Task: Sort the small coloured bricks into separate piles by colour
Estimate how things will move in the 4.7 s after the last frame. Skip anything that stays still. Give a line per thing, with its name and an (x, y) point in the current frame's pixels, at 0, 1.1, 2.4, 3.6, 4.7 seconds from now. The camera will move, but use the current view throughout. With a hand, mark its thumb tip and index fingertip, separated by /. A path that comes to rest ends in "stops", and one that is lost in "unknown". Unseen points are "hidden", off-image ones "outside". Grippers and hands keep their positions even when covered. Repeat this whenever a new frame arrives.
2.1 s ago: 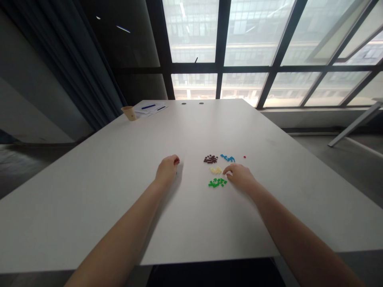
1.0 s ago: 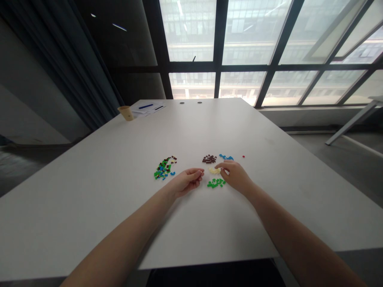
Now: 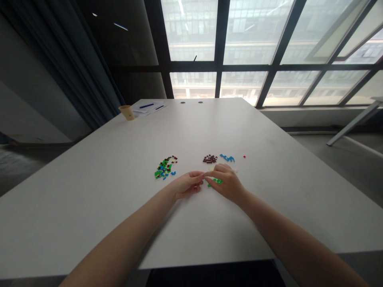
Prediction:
small clear brick: hidden hidden (207, 176) (218, 164) hidden
left hand: (205, 176)/(205, 178) (173, 159)/(176, 157) (206, 176)/(205, 175) (196, 169)/(197, 165) (177, 164)/(183, 164)
right hand: (207, 178)/(204, 178) (229, 165)/(223, 164) (223, 166)/(219, 166) (219, 165)/(217, 166) (225, 162)/(219, 160)

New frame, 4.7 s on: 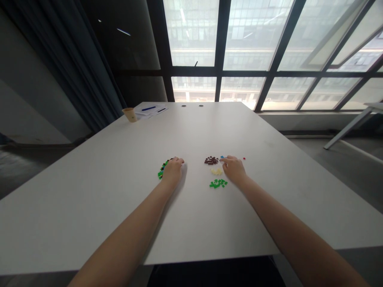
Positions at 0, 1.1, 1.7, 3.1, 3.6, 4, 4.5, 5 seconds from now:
small clear brick: hidden (208, 172) (217, 167) hidden hidden hidden hidden hidden
small blue brick: hidden hidden hidden hidden (208, 173) (209, 172) (210, 172) (226, 160)
left hand: (181, 165)/(186, 164) (210, 174)/(206, 171) (200, 173)/(200, 168) (182, 167)/(182, 171) (209, 174)/(209, 173) (208, 174)/(209, 170) (208, 176)/(211, 167) (196, 167)/(197, 165)
right hand: (226, 163)/(220, 161) (216, 173)/(213, 170) (219, 169)/(218, 168) (231, 162)/(232, 165) (224, 166)/(225, 168) (217, 171)/(215, 173) (213, 175)/(211, 173) (228, 162)/(226, 163)

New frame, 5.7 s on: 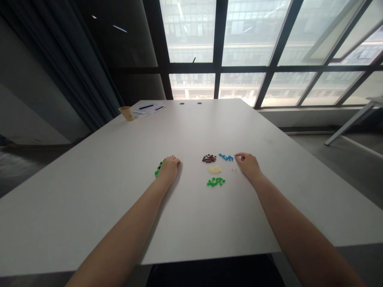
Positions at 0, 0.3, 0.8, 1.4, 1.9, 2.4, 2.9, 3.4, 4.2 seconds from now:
small brown brick: hidden hidden (183, 165) (203, 169) (204, 170) (207, 168) (200, 161) stops
oblong brown brick: hidden hidden hidden (173, 164) (173, 164) (173, 164) hidden hidden (207, 169)
left hand: (177, 164)/(181, 165) (176, 163)/(180, 164) (184, 165)/(186, 164) (201, 169)/(202, 166) (203, 171)/(204, 168) (198, 167)/(198, 167) (174, 164)/(173, 165) (173, 164)/(176, 163) (204, 172)/(207, 168)
right hand: (237, 157)/(235, 157) (236, 156)/(234, 156) (234, 156)/(232, 157) (227, 159)/(225, 160) (215, 168)/(212, 166) (208, 169)/(206, 168) (201, 160)/(199, 160) (217, 159)/(214, 158) (211, 174)/(210, 171)

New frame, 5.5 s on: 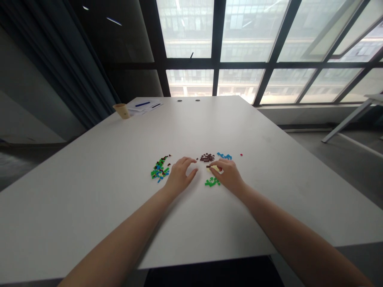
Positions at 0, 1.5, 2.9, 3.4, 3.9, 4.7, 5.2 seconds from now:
dark brown brick: (169, 164) hidden (201, 171) (203, 172) (203, 172) (197, 157) hidden
left hand: (195, 169)/(196, 163) (169, 165)/(173, 165) (201, 173)/(201, 165) (201, 174)/(201, 165) (202, 175)/(202, 165) (168, 169)/(173, 169) (167, 167)/(173, 167)
right hand: (212, 168)/(210, 168) (222, 163)/(219, 163) (220, 166)/(216, 165) (210, 174)/(207, 171) (206, 175)/(205, 172) (201, 157)/(199, 157) (206, 152)/(204, 152)

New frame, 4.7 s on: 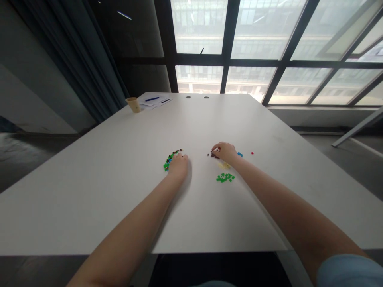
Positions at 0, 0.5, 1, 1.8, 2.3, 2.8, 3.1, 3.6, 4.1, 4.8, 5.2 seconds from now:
reddish-brown brick: hidden hidden hidden (212, 162) (223, 162) (223, 163) (224, 165) (225, 165) (225, 150) (219, 147) hidden
left hand: (183, 162)/(187, 163) (182, 160)/(187, 160) (183, 159)/(189, 158) (211, 162)/(208, 159) (221, 165)/(217, 160) (221, 166)/(219, 161) (222, 167)/(220, 161) (211, 165)/(215, 161) (184, 164)/(184, 161) (180, 164)/(183, 165) (181, 164)/(183, 164)
right hand: (214, 152)/(212, 152) (220, 148)/(217, 148) (236, 157)/(234, 158) (234, 162)/(230, 163) (228, 166)/(224, 167) (227, 168)/(224, 165) (226, 168)/(221, 165) (225, 168)/(223, 168) (225, 151)/(223, 151) (220, 148)/(217, 148) (240, 157)/(237, 157)

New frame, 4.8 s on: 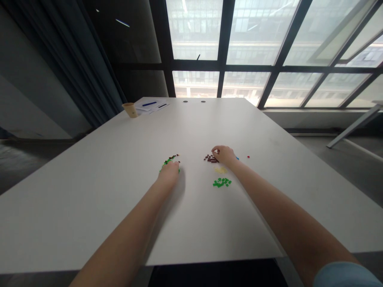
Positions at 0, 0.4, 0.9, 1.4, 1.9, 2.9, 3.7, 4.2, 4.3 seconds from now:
small blue brick: hidden hidden hidden hidden hidden (209, 168) (217, 173) (242, 159) (242, 159)
left hand: (175, 171)/(178, 171) (175, 171)/(178, 170) (176, 168)/(177, 169) (174, 170)/(175, 170) (176, 170)/(177, 169) (205, 169)/(208, 165) (208, 175)/(209, 166) (179, 171)/(181, 170) (179, 170)/(181, 171)
right hand: (215, 153)/(212, 153) (234, 161)/(232, 162) (236, 164)/(232, 164) (237, 164)/(232, 164) (236, 164)/(232, 165) (236, 164)/(232, 165) (220, 174)/(219, 173) (243, 159)/(244, 159) (243, 159)/(243, 159)

